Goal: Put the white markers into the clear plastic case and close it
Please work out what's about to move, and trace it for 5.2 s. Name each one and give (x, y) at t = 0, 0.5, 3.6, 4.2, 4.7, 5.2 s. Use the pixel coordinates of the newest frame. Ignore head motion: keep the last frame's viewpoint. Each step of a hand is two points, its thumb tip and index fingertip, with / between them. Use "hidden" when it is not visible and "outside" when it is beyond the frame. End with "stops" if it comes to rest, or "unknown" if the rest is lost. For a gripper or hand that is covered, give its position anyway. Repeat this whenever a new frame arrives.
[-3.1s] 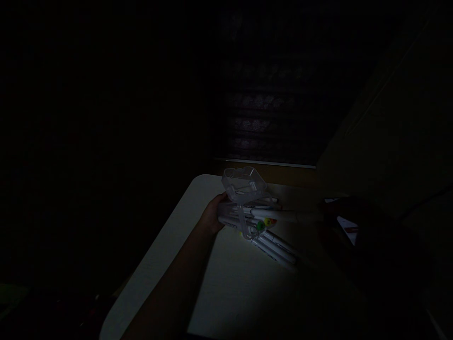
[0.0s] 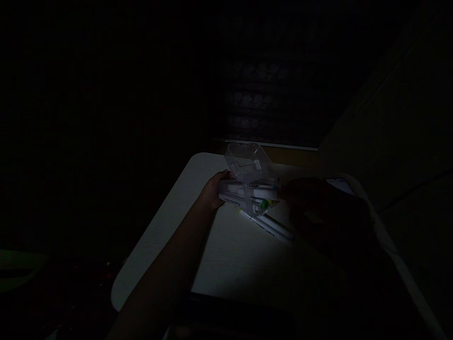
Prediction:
white marker with lilac cap: (258, 193) (248, 193) hidden (248, 193) stops
white marker with pink cap: hidden hidden (281, 199) (241, 194) stops
right hand: (291, 204)/(274, 198) (290, 203)/(280, 196) (291, 206)/(276, 188) (283, 184)/(280, 178) (270, 207)/(267, 200) (286, 210)/(280, 206)

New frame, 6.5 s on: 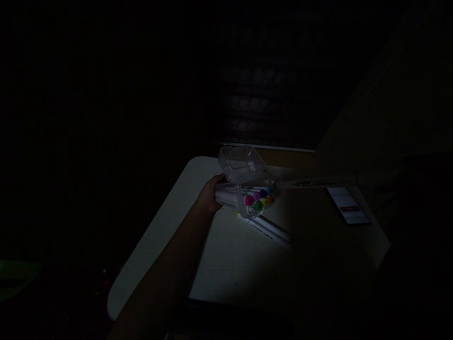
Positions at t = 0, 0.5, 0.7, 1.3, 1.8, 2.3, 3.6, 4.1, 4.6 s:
white marker with blue cap: hidden hidden hidden hidden hidden hidden hidden (273, 186) (252, 187)

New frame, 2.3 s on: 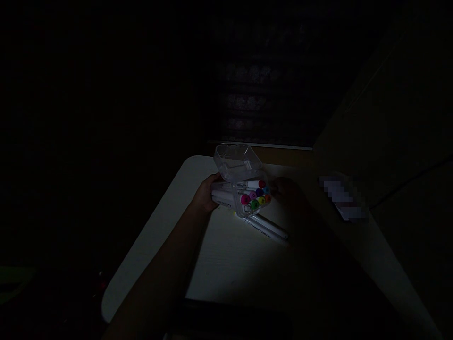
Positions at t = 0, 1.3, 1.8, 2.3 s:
white marker with blue cap: hidden hidden (268, 185) (248, 185)

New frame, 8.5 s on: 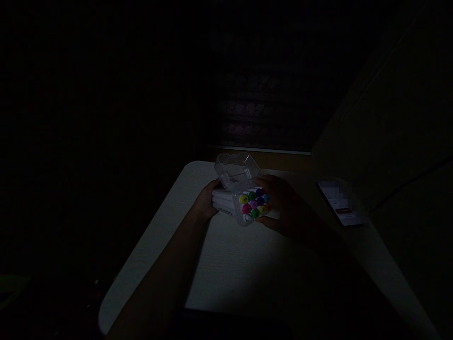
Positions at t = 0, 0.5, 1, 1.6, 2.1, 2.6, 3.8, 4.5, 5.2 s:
clear plastic marker case: (239, 196) (251, 190) (258, 190) (260, 189) (257, 189) (257, 188) (258, 187) stops
white marker with dark purple cap: (251, 200) (262, 196) (267, 184) (268, 184) hidden hidden hidden hidden hidden
white marker with lilac cap: (243, 202) (253, 197) (259, 185) (259, 184) hidden hidden hidden hidden hidden
white marker with pink cap: (235, 205) (244, 198) (250, 185) (251, 183) (249, 180) (249, 179) (249, 178) (248, 177) (248, 174)
white marker with blue cap: (251, 193) (262, 187) (268, 177) hidden hidden hidden hidden hidden hidden
white marker with green cap: (244, 195) (253, 187) (260, 176) hidden hidden hidden hidden hidden hidden
white marker with yellow cap: (233, 197) (242, 188) (251, 174) (252, 173) hidden hidden hidden hidden hidden
left hand: (224, 179)/(232, 180) (225, 176)/(232, 188) (252, 219)/(254, 191) (253, 219)/(255, 195) (253, 216)/(254, 198) (253, 215)/(254, 192) (252, 214)/(253, 194) (252, 212)/(252, 191) (246, 211)/(244, 189)
right hand: (258, 216)/(252, 181) (260, 214)/(262, 175) (266, 199)/(272, 166) (298, 170)/(290, 147) (270, 199)/(258, 174) (262, 201)/(258, 172) (268, 190)/(264, 172) (266, 191)/(264, 184) (286, 181)/(285, 167)

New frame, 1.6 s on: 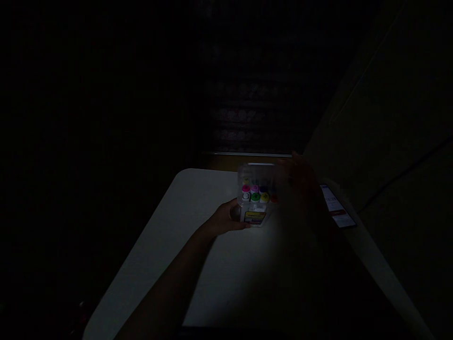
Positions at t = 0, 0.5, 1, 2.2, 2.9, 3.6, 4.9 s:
white marker with pink cap: (246, 191) (245, 189) (244, 188) (244, 187) (244, 186) (243, 182) (242, 178)
left hand: (251, 228)/(251, 203) (250, 225)/(250, 206) (250, 224)/(250, 200) (249, 223)/(249, 202) (249, 221)/(248, 199) (242, 219)/(240, 197) (232, 193)/(232, 187)
right hand: (291, 180)/(282, 157) (266, 208)/(253, 185) (258, 211)/(253, 183) (263, 200)/(259, 182) (262, 201)/(259, 195) (281, 187)/(279, 173) (279, 192)/(279, 183)

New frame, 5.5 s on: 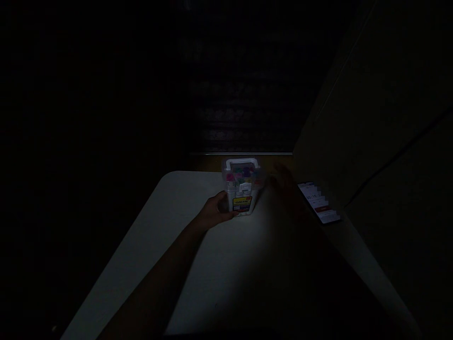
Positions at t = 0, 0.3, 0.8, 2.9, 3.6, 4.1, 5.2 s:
clear plastic marker case: (242, 188) (242, 186) (242, 188) (239, 198) (241, 194) (234, 190) (215, 188)
white marker with pink cap: (231, 179) (232, 179) (232, 182) (235, 208) hidden hidden hidden
left hand: (239, 214)/(235, 199) (239, 213)/(236, 194) (239, 214)/(237, 196) (230, 210)/(229, 187) (232, 207)/(220, 178) (230, 200)/(210, 169) (224, 201)/(219, 188)
right hand: (271, 178)/(271, 163) (256, 194)/(246, 179) (251, 193)/(246, 190) (255, 191)/(250, 165) (267, 178)/(257, 178) (247, 210)/(243, 178) (243, 215)/(246, 182)

